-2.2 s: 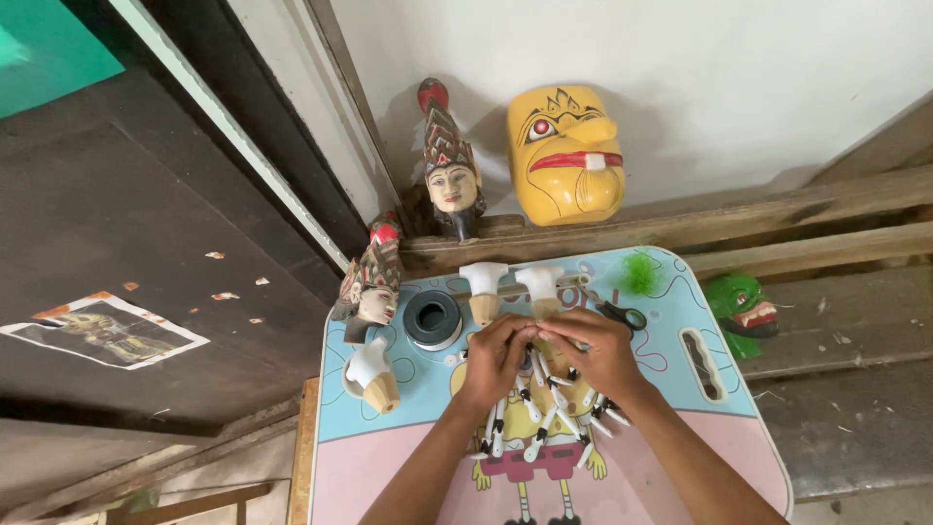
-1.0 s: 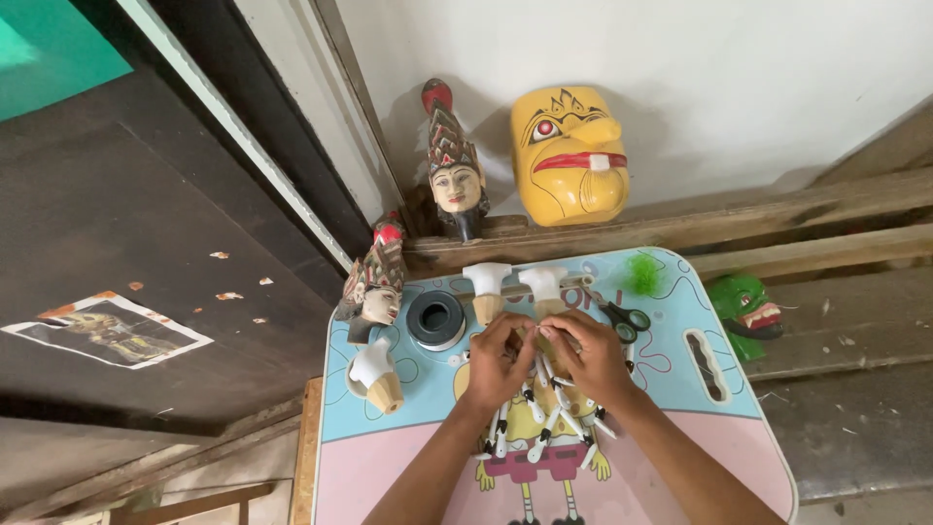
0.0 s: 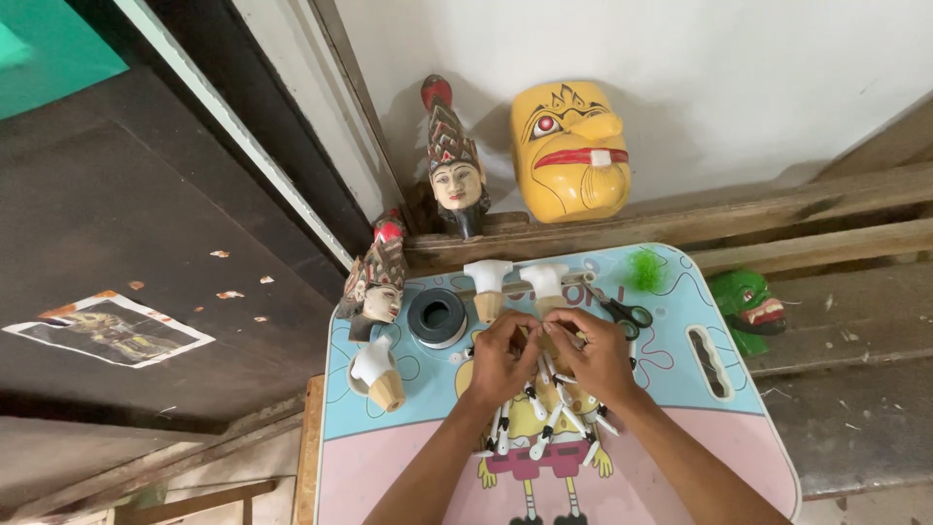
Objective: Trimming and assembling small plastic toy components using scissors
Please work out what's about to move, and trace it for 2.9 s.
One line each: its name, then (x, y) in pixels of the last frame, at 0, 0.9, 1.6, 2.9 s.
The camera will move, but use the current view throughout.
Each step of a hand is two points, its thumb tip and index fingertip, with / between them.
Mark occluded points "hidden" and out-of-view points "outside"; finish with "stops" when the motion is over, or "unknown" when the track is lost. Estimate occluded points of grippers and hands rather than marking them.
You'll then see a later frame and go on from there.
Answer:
left hand: (538, 330)/(538, 330) (538, 326)/(541, 325) (544, 328)/(544, 325) (521, 321)/(523, 304)

